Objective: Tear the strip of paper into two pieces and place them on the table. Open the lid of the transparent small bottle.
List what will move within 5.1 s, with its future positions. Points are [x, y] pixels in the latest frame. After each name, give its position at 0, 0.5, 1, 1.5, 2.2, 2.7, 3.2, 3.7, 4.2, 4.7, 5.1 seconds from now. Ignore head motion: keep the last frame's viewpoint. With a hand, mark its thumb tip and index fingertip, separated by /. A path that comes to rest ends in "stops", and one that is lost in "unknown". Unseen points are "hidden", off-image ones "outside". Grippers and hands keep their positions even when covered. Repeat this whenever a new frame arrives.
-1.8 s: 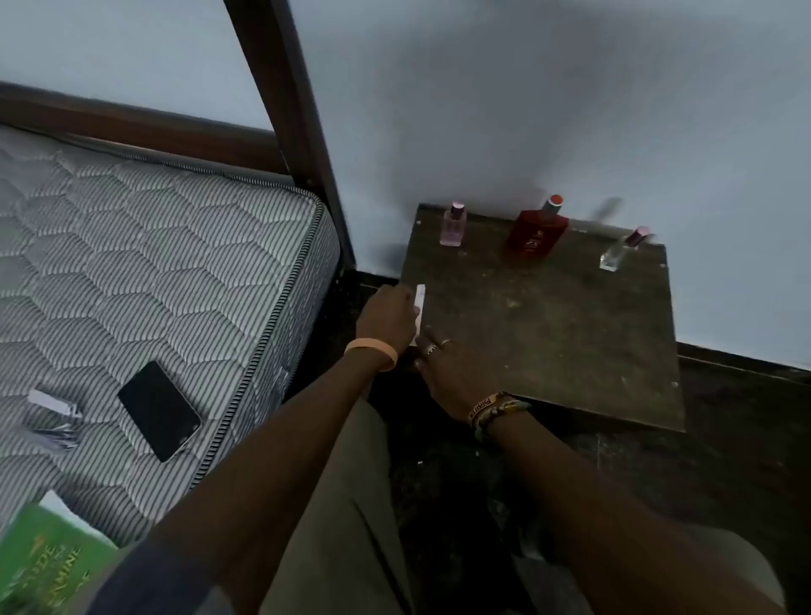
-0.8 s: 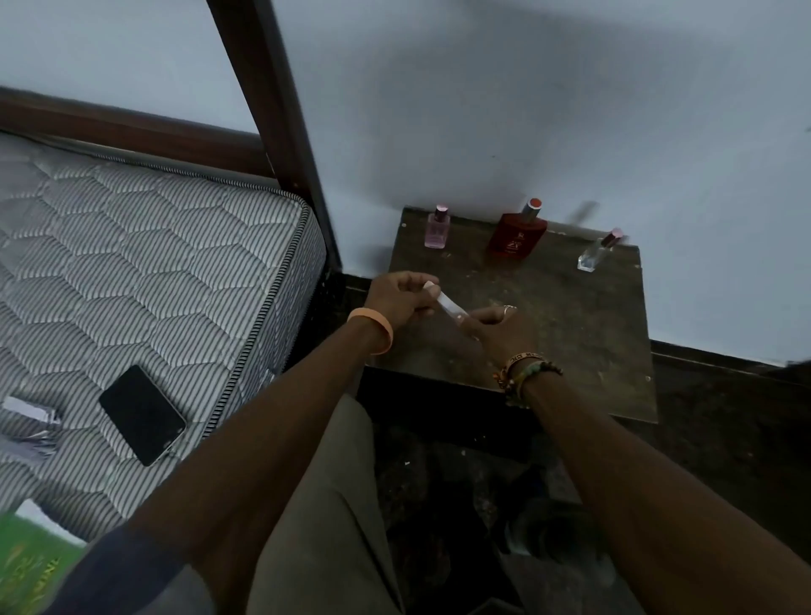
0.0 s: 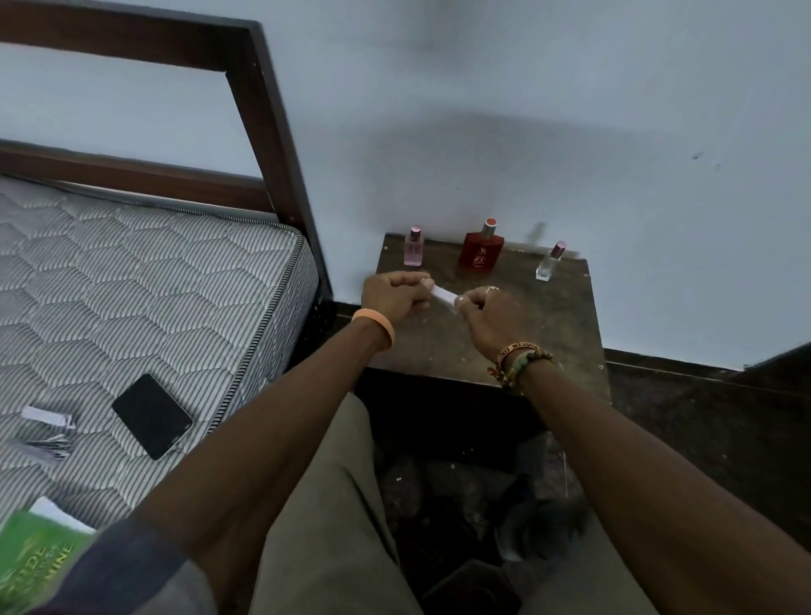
bunch of white paper strips: [444, 295] [457, 311] [447, 327] [420, 336] [392, 344] [385, 335] stops
single white paper strip: hidden hidden hidden [431, 322] [438, 331] [451, 338] [464, 338] [448, 341] stops
left hand: [431, 286]/[430, 281] [440, 290]/[441, 284] [434, 299]/[436, 296] [403, 310]/[401, 306] [390, 312]/[391, 310] [452, 311]/[452, 311] [465, 321]/[467, 320] [450, 325]/[452, 322] [460, 293]/[456, 286] [532, 267]/[529, 257] [550, 262]/[550, 255]
right hand: [460, 296]/[458, 304] [450, 284]/[446, 309] [434, 301]/[438, 313] [422, 294]/[417, 300] [434, 321]/[432, 317] [447, 325]/[451, 316] [463, 349]/[475, 339] [442, 350]/[454, 343] [477, 319]/[484, 327] [546, 268]/[562, 262] [552, 264]/[555, 253]

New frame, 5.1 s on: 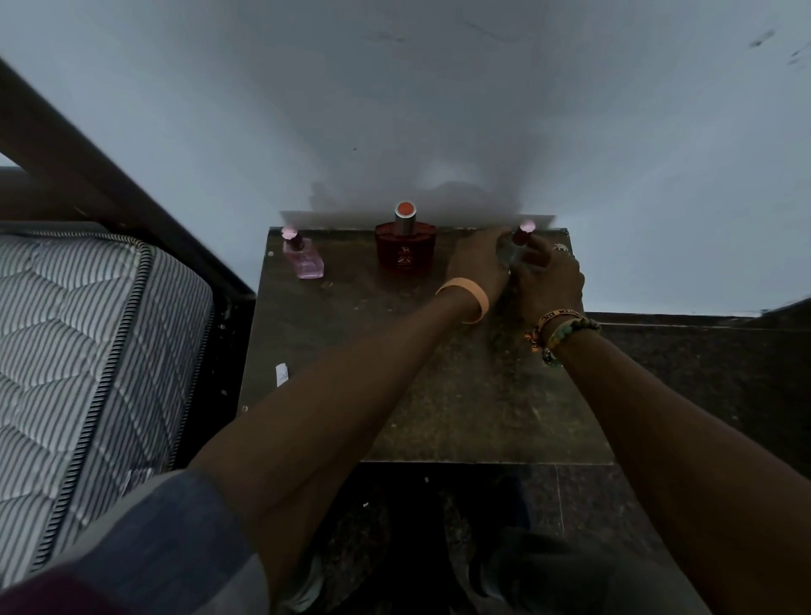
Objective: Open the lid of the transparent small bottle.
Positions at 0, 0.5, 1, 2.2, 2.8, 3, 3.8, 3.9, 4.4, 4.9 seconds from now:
small clear glass bottle: [512, 252] [555, 291] [544, 399] [542, 417] stops
shiny pink bottle cap: [525, 231] [570, 269] [562, 384] [561, 404] stops
left hand: [513, 252]/[512, 237] [559, 284]/[558, 273] [548, 396]/[551, 386] [561, 411]/[562, 406] [567, 419]/[572, 378] [561, 413]/[569, 399] [568, 417]/[573, 384] [563, 416]/[571, 384] [566, 414]/[565, 399] [563, 418]/[570, 391]
right hand: [515, 256]/[519, 234] [555, 297]/[562, 269] [551, 400]/[550, 378] [551, 405]/[544, 412] [556, 407]/[542, 414] [558, 402]/[546, 406] [552, 411]/[538, 402] [556, 404]/[540, 409] [550, 405]/[540, 412] [550, 409]/[541, 412]

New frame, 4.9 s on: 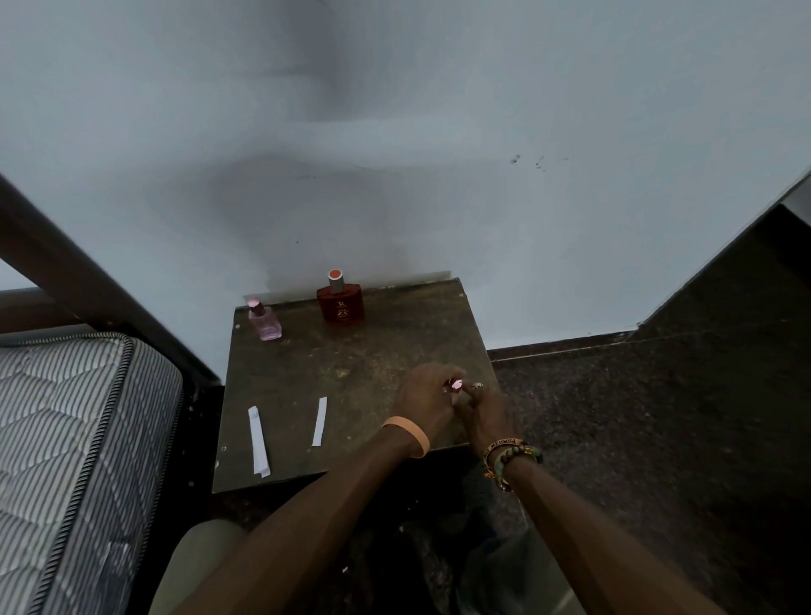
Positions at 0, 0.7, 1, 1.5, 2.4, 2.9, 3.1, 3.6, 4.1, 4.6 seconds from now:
shiny pink bottle cap: [457, 384] [456, 385] [457, 384] [455, 383] [455, 385] [457, 384] [456, 385] [455, 384] [456, 381] [423, 362]
left hand: [461, 393]/[463, 375] [464, 393]/[462, 372] [468, 394]/[465, 371] [459, 389]/[458, 381] [460, 396]/[463, 375] [459, 394]/[461, 377] [458, 395]/[463, 377] [466, 396]/[463, 373] [459, 390]/[460, 379] [434, 374]/[432, 357]
right hand: [455, 392]/[453, 400] [454, 392]/[449, 395] [457, 393]/[449, 393] [455, 390]/[453, 395] [454, 394]/[451, 385] [456, 392]/[453, 392] [453, 392]/[452, 389] [455, 387]/[454, 389] [454, 396]/[454, 389] [442, 366]/[431, 353]

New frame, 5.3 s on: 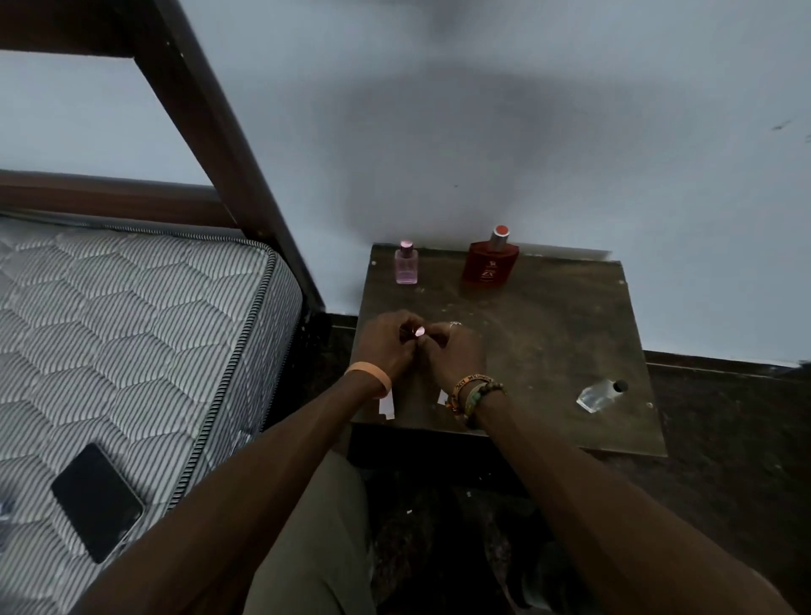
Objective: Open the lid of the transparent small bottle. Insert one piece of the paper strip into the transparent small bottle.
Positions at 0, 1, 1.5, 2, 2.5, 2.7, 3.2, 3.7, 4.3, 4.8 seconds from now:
single white paper strip: [444, 396] [444, 396] [445, 381] [465, 377] [531, 378] [560, 369] [580, 390] [584, 366] [642, 368] [682, 394]
small clear glass bottle: [599, 396] [599, 396] [599, 396] [599, 396] [599, 396] [599, 396] [603, 396] [617, 378] [742, 442] outside
shiny pink bottle cap: [419, 332] [398, 322] [398, 322] [398, 322] [398, 322] [398, 322] [398, 322] [398, 322] hidden hidden
left hand: [418, 339]/[425, 330] [415, 302]/[409, 287] [459, 359]/[459, 353] [461, 350]/[458, 352] [527, 333]/[524, 343] [555, 330]/[555, 334] [572, 360]/[574, 357] [575, 332]/[574, 325] [619, 305]/[613, 297] [649, 310]/[643, 299]
right hand: [422, 335]/[420, 328] [476, 327]/[477, 316] [463, 360]/[468, 349] [465, 357]/[469, 345] [524, 354]/[535, 339] [607, 346]/[629, 316] [597, 397]/[610, 370] [620, 369]/[639, 349] [764, 422]/[734, 344] outside

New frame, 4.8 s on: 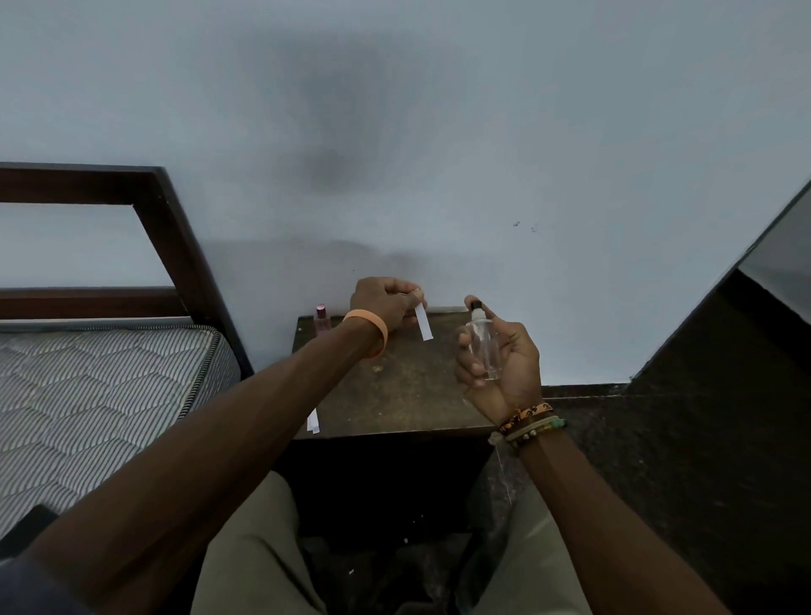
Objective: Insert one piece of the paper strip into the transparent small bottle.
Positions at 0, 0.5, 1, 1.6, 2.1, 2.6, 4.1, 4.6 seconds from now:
small clear glass bottle: [484, 345] [483, 339] [458, 325] [461, 340] [470, 348] [468, 351] [429, 332] [437, 357]
right hand: [484, 320]/[463, 304] [482, 311]/[460, 292] [434, 325]/[462, 292] [463, 315]/[457, 308] [476, 310]/[458, 316] [464, 316]/[466, 295] [415, 338]/[420, 309] [419, 367]/[426, 334]

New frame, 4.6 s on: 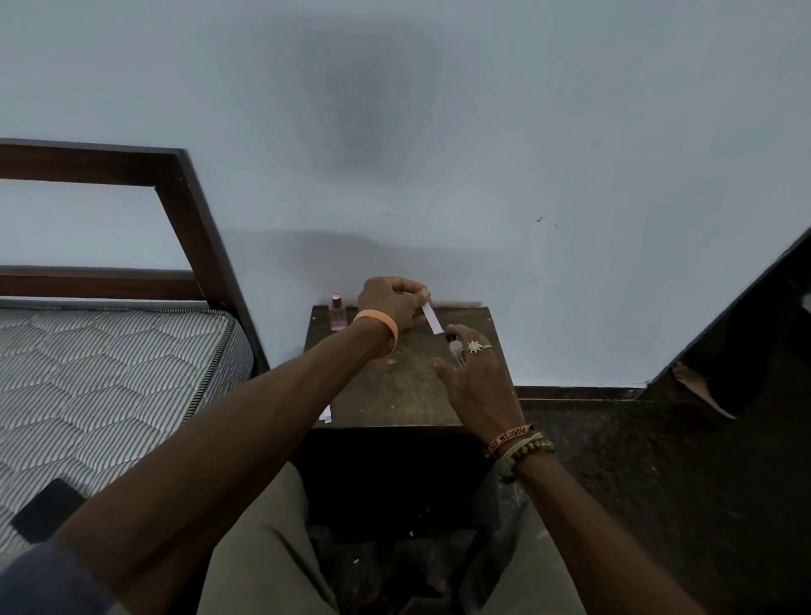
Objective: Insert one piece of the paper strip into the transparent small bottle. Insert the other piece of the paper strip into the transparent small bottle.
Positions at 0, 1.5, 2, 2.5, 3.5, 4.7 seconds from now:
single white paper strip: [432, 317] [463, 401] [435, 376] [407, 361] [430, 363] [426, 348]
small clear glass bottle: [457, 351] [477, 385] stops
left hand: [426, 295]/[426, 291] [464, 381]/[465, 379] [440, 357]/[442, 352] [412, 339]/[411, 329] [383, 281]/[382, 285] [386, 286]/[383, 289]
right hand: [438, 360]/[446, 328] [471, 385]/[473, 371] [455, 345]/[457, 343] [415, 332]/[415, 345] [424, 336]/[431, 352] [430, 320]/[434, 336]

